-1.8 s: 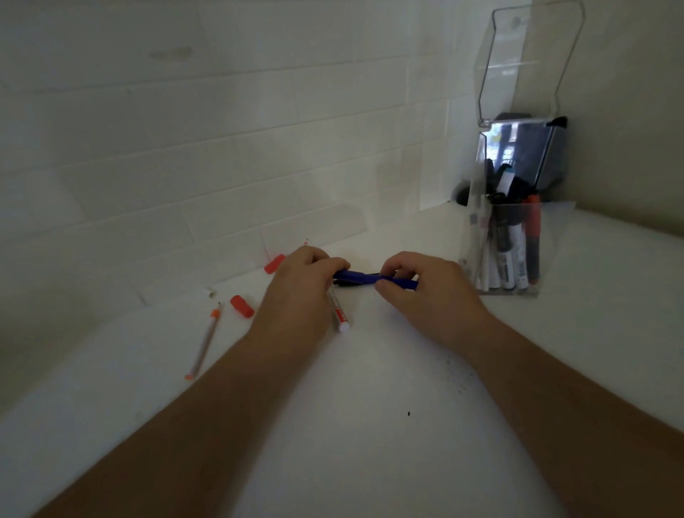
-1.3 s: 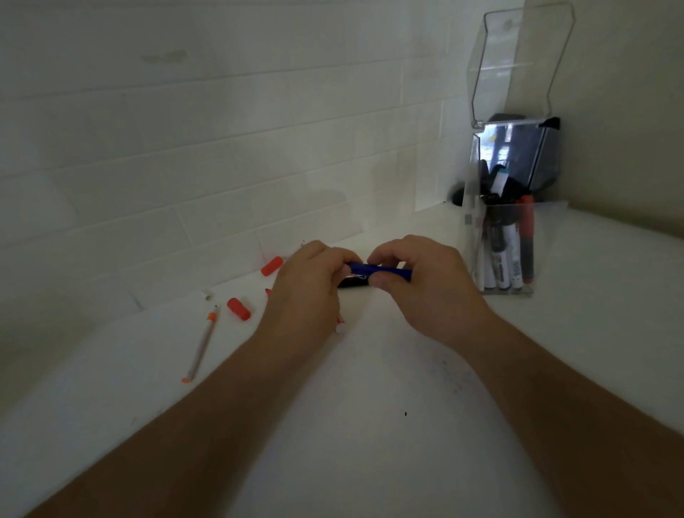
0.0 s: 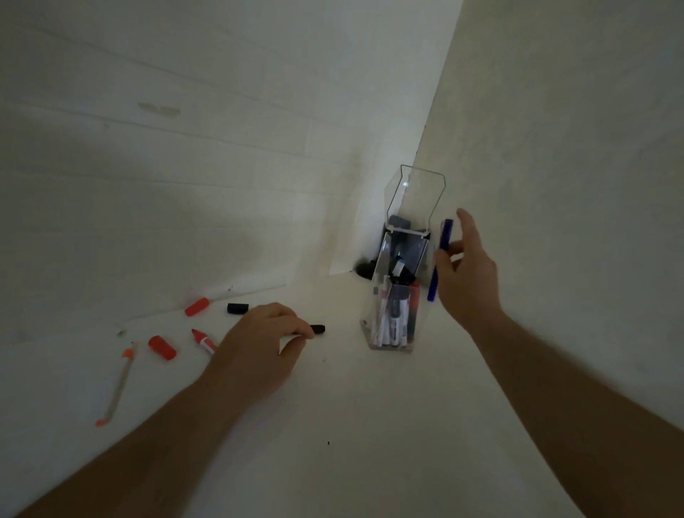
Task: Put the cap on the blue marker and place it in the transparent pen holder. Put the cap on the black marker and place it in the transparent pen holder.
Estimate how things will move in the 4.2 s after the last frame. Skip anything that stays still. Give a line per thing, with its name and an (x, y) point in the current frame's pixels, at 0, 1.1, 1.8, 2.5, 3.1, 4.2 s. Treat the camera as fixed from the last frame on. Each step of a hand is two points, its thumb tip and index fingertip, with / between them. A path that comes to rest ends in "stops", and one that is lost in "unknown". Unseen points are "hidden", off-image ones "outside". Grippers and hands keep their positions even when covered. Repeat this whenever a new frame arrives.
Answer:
black marker: (306, 330) (306, 330) (325, 312) (310, 327) (313, 322) (345, 285)
black marker cap: (237, 309) (237, 309) (239, 296) (263, 320) (269, 316) (329, 265)
left hand: (298, 339)/(311, 334) (212, 312)/(230, 302) (234, 296)/(237, 295) (255, 313)/(267, 315) (266, 311)/(270, 312) (305, 322)/(316, 273)
right hand: (444, 250)/(459, 211) (282, 329)/(281, 311) (305, 315)/(306, 317) (286, 327)/(291, 328) (286, 321)/(285, 318) (341, 278)/(328, 268)

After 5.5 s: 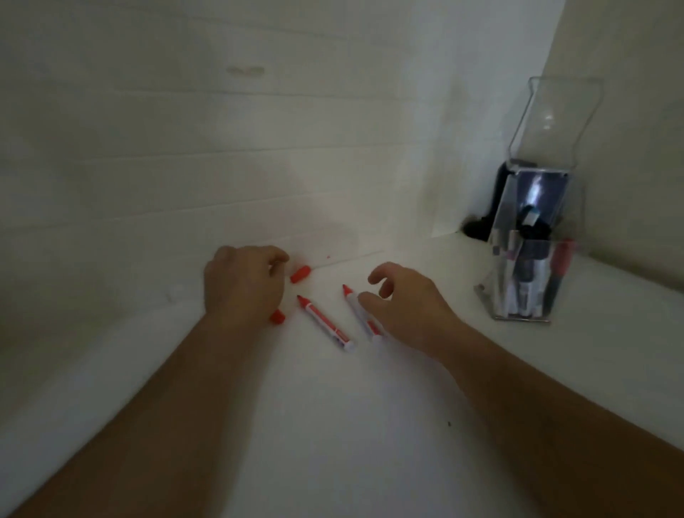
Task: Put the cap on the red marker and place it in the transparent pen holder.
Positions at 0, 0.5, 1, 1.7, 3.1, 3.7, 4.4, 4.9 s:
red and white marker: (362, 312) (388, 304) (389, 289) (396, 289) (572, 196) (575, 204) hidden hidden
red marker cap: (300, 273) (315, 272) (336, 274) (367, 286) (558, 186) (584, 174) hidden hidden
red and white marker: (325, 323) (325, 323) (325, 323) (325, 323) (325, 323) (325, 323) (325, 323) (358, 311)
left hand: (275, 264)/(282, 258) (317, 276)/(311, 277) (342, 285)/(345, 268) (367, 283)/(371, 286) (444, 315)/(456, 300) (435, 320)/(447, 311) (355, 284)/(369, 283) (289, 296)/(284, 294)
right hand: (361, 292)/(370, 283) (381, 294)/(390, 301) (390, 295)/(386, 293) (381, 289)/(384, 284) (556, 195)/(550, 193) (575, 194)/(576, 157) (451, 243)/(442, 220) (357, 314)/(365, 314)

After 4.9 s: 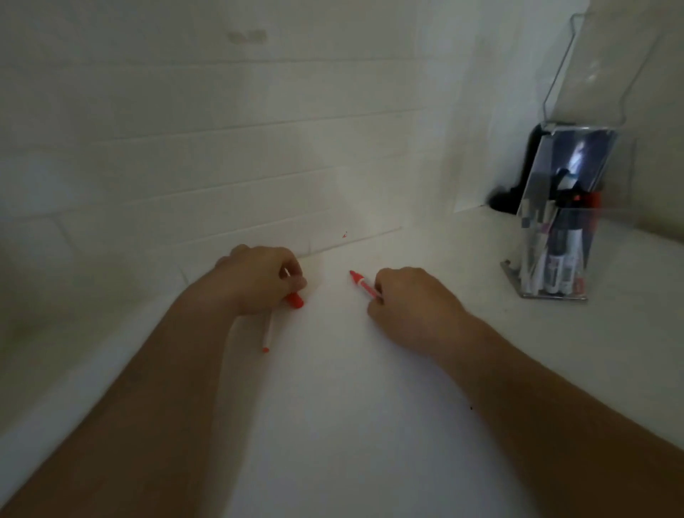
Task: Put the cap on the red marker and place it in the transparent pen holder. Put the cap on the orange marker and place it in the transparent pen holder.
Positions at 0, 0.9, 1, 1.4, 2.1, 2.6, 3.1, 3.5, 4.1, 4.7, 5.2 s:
red and white marker: (373, 292) (384, 270) (385, 272) (386, 274) (416, 244) (626, 149) (576, 245) stops
red marker cap: (293, 298) (333, 248) (341, 249) (360, 263) (394, 232) (635, 107) (579, 212) stops
thin orange and white marker: (269, 324) (269, 324) (269, 324) (269, 324) (269, 324) (269, 324) (269, 324) (269, 324) (385, 271) (391, 285) (392, 285)
clear marker cap: (254, 279) (254, 279) (254, 279) (254, 279) (254, 279) (254, 279) (254, 279) (254, 279) (294, 280) (340, 280) (350, 285)
left hand: (302, 277)/(297, 275) (321, 237)/(329, 242) (328, 239)/(336, 245) (351, 259)/(352, 255) (383, 244)/(388, 199) (470, 319)/(486, 236) (436, 309)/(460, 285) (236, 249)/(239, 247) (289, 265)/(288, 265) (343, 287)/(339, 274) (356, 288)/(350, 278)
right hand: (373, 295)/(381, 295) (379, 263)/(376, 276) (378, 264)/(375, 276) (378, 267)/(377, 278) (399, 238)/(395, 240) (633, 121)/(626, 131) (616, 194)/(580, 168) (275, 306)/(309, 273) (397, 272)/(395, 280) (383, 280)/(395, 289) (376, 284)/(384, 286)

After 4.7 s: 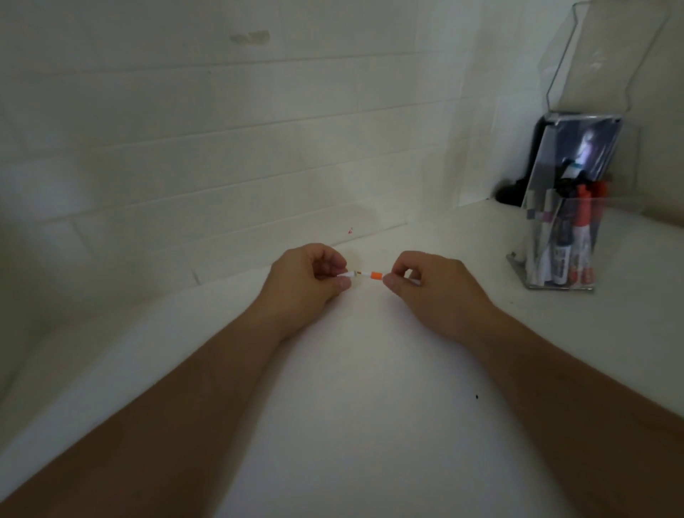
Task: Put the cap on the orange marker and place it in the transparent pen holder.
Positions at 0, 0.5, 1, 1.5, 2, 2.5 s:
thin orange and white marker: (395, 279) (396, 279) (411, 285) (636, 136) (628, 179) (602, 237)
clear marker cap: (345, 276) (355, 280) (379, 291) (590, 104) hidden hidden
left hand: (348, 282)/(344, 269) (361, 283)/(354, 273) (381, 296)/(374, 292) (506, 191)/(509, 184) (554, 283)/(560, 239) (555, 288)/(555, 223)
right hand: (387, 274)/(399, 283) (380, 278)/(389, 280) (390, 277)/(384, 275) (596, 131)/(597, 132) (633, 152)/(648, 101) (623, 176)/(603, 184)

